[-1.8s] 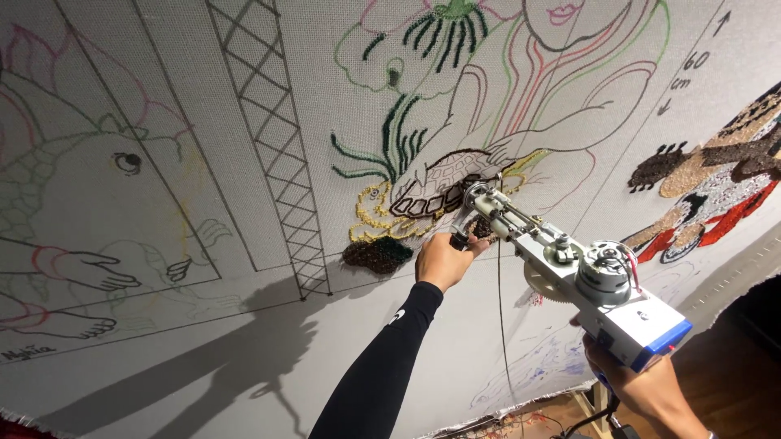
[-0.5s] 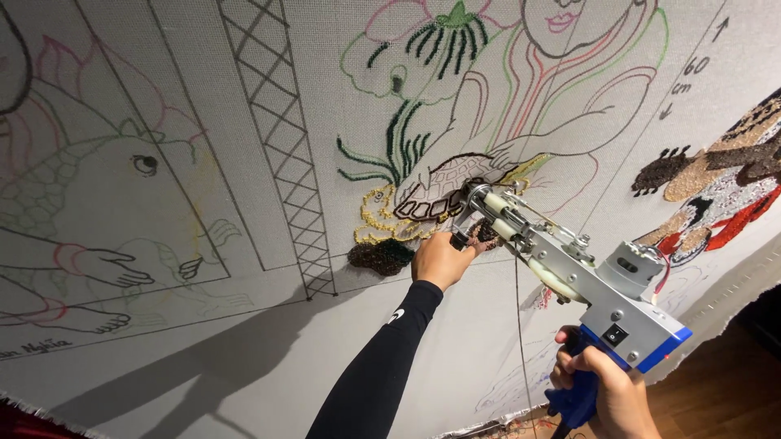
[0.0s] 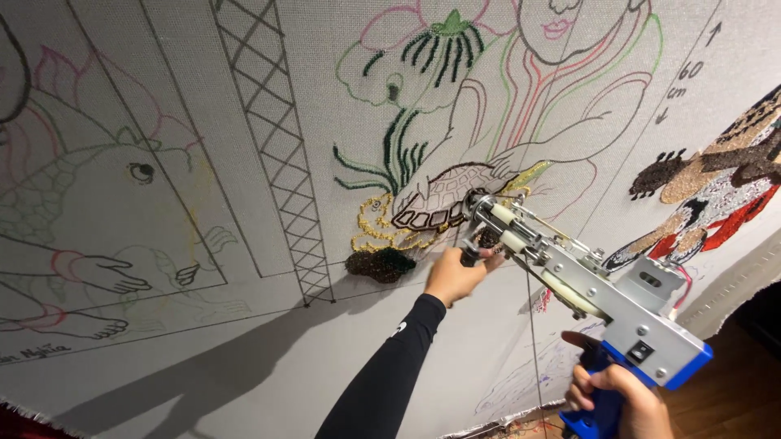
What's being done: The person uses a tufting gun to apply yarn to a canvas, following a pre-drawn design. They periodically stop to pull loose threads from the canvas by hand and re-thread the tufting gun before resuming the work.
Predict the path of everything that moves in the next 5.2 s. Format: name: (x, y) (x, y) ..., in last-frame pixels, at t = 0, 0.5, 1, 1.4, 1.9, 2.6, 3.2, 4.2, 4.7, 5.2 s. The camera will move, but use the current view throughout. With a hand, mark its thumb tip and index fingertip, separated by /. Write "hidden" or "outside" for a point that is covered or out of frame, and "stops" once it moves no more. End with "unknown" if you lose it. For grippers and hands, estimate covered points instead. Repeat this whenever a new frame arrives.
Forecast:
silver and blue tufting gun: (586, 289) (642, 317) (641, 326) (681, 322) (482, 317) (425, 343) (433, 346) (457, 325) (365, 346) (428, 352)
dark brown yarn strand: (535, 341) (558, 362) (560, 367) (581, 365) (462, 407) (423, 412) (426, 413) (495, 396) hidden hidden
left hand: (498, 260)/(484, 259) (549, 282)/(552, 276) (551, 294)/(548, 296) (578, 285)/(572, 285) (414, 329)/(414, 338) (369, 365)/(370, 372) (375, 363)/(372, 370) (400, 344)/(405, 353) (316, 369)/(321, 373) (373, 364)/(374, 372)
right hand: (600, 380)/(568, 342) (685, 427)/(629, 370) (690, 430)/(630, 378) (725, 429)/(657, 376) (644, 285)/(567, 265) (485, 246)/(500, 204) (491, 251)/(508, 209) (613, 323)/(612, 297) unknown

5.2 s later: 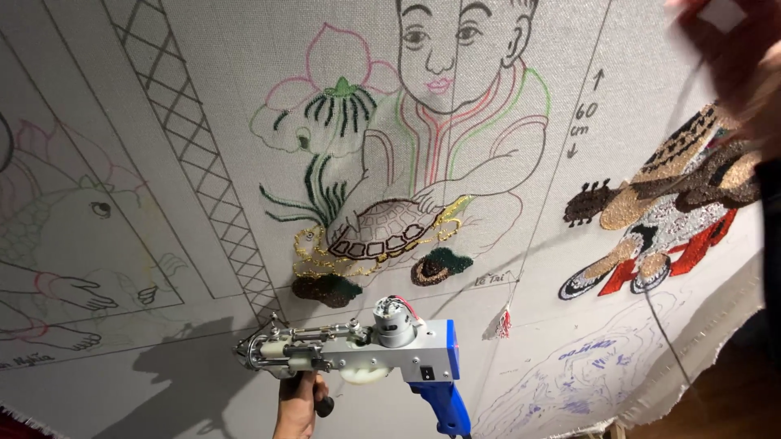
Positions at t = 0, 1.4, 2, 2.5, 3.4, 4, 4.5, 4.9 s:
silver and blue tufting gun: (366, 356) (488, 319) (511, 331) (514, 320) (543, 312) (536, 308) (531, 303) (516, 296)
dark brown yarn strand: hidden (413, 407) (419, 404) (421, 381) (444, 366) (432, 362) (432, 355) (422, 350)
left hand: (313, 364)/(315, 371) (410, 331)/(413, 334) (426, 326)/(429, 336) (437, 300)/(435, 303) (454, 288)/(466, 286) (453, 284)/(461, 283) (453, 276)/(457, 281) (445, 268)/(449, 275)

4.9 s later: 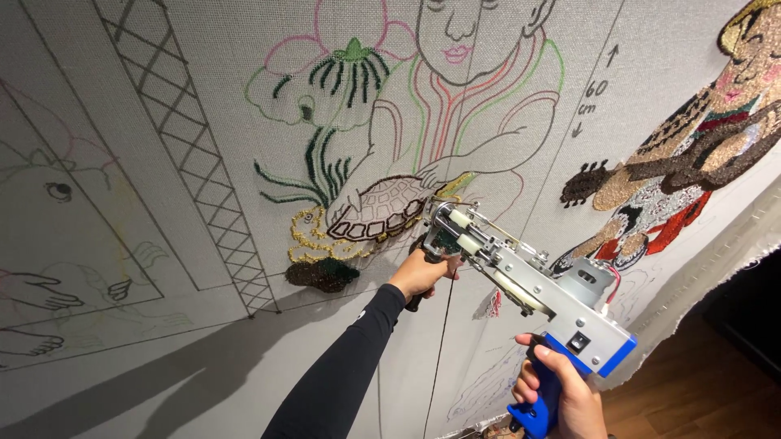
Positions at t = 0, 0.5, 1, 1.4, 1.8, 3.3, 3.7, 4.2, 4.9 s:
silver and blue tufting gun: (538, 287) (527, 281) (528, 283) (523, 284) (522, 286) (521, 282) (524, 283) (524, 279) (515, 282)
left hand: (459, 258)/(460, 265) (456, 260)/(453, 265) (454, 265)/(448, 271) (450, 257)/(449, 262) (448, 254)/(449, 262) (450, 249)/(451, 256) (452, 247)/(453, 255) stops
right hand: (542, 349)/(519, 340) (521, 342)/(505, 333) (520, 343)/(502, 334) (515, 341)/(500, 338) (512, 343)/(499, 342) (510, 342)/(499, 340) (513, 341)/(502, 339) (514, 340)/(506, 338) (507, 350)/(508, 344)

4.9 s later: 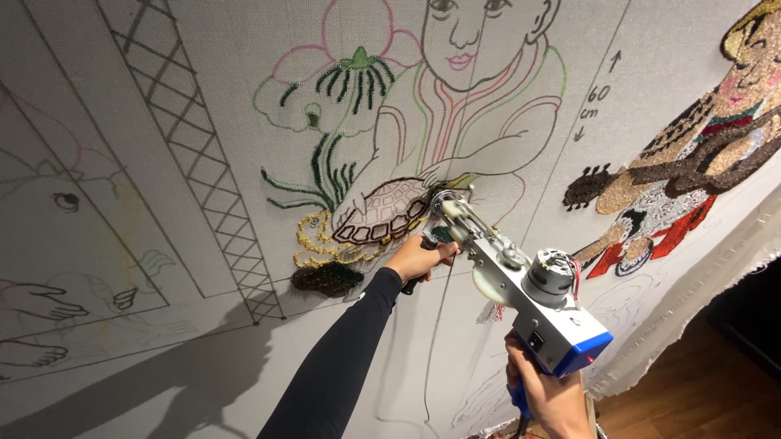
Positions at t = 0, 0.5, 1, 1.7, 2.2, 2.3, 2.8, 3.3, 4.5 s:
dark brown yarn strand: (432, 339) (432, 337) (447, 333) (452, 335) (436, 337) (452, 335) (433, 339) (426, 338) (421, 336)
left hand: (456, 245)/(453, 255) (456, 242)/(443, 256) (453, 240)/(442, 250) (451, 240)/(439, 251) (452, 240)/(433, 248) (451, 240)/(428, 249) (449, 247)/(432, 255) (444, 247)/(432, 249) (447, 251)/(433, 255)
right hand: (512, 350)/(512, 344) (526, 345)/(531, 333) (548, 357)/(552, 307) (555, 356)/(553, 300) (580, 329)/(562, 277) (577, 334)/(564, 280) (577, 326)/(562, 281) (596, 308)/(570, 271) (601, 311)/(582, 276)

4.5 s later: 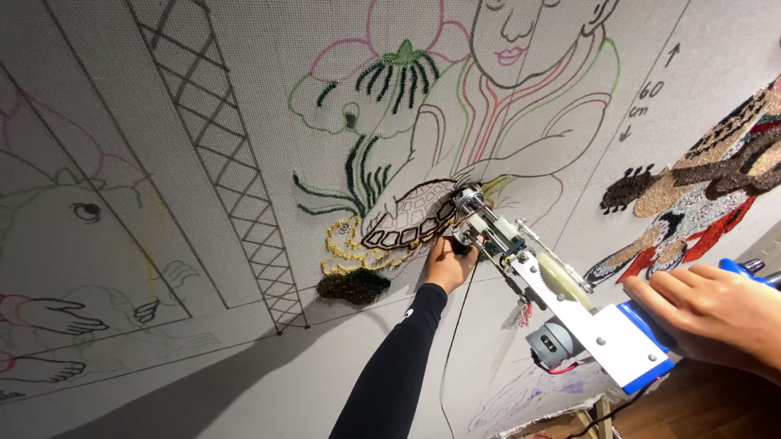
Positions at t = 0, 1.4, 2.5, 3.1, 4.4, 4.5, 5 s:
silver and blue tufting gun: (555, 293) (641, 318) (629, 293) (625, 291) (582, 290) (575, 289) (572, 283)
dark brown yarn strand: (453, 335) (517, 366) (506, 358) (504, 354) (487, 353) (485, 352) (477, 343)
left hand: (476, 249)/(460, 253) (548, 291)/(544, 297) (547, 281)/(533, 291) (544, 273)/(526, 283) (505, 263)/(510, 264) (487, 267)/(502, 257) (472, 243)/(485, 238)
right hand: (650, 313)/(629, 277) (726, 381)/(707, 318) (679, 362)/(683, 333) (676, 361)/(681, 335) (681, 360)/(656, 288) (679, 354)/(650, 283) (679, 307)/(647, 266)

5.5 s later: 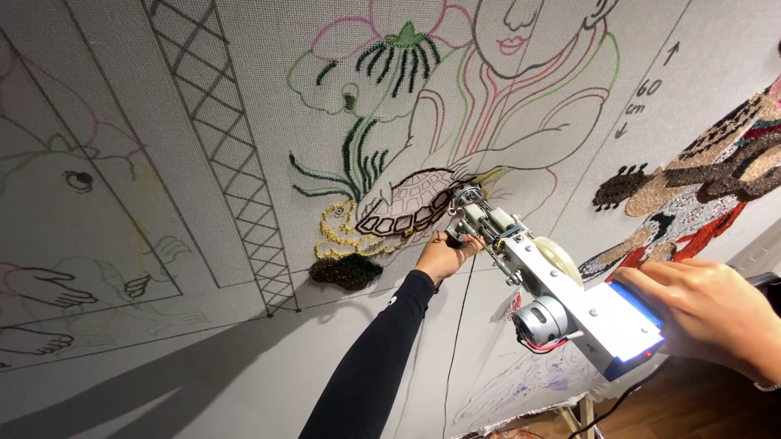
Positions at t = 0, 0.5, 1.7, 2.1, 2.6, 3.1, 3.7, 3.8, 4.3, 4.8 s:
silver and blue tufting gun: (552, 278) (552, 277) (563, 266) (549, 269) (543, 269) (556, 269) (561, 272) stops
dark brown yarn strand: (456, 335) (479, 335) (470, 330) (469, 331) (478, 332) (470, 331) (485, 337) (479, 337) (483, 339) (487, 335)
left hand: (474, 243)/(476, 245) (476, 245)/(471, 249) (476, 245)/(470, 248) (475, 243)/(465, 251) (466, 245)/(463, 246) (466, 243)/(464, 245) (462, 243)/(454, 247) (459, 243)/(450, 246) (454, 244)/(451, 246) (453, 242)/(444, 246)
right hand: (648, 311)/(616, 263) (634, 320)/(608, 267) (592, 340)/(598, 314) (596, 340)/(601, 311) (594, 345)/(593, 302) (585, 344)/(586, 319) (567, 349)/(557, 327) (562, 349)/(552, 333) (553, 356)/(534, 337) (548, 356)/(529, 336)

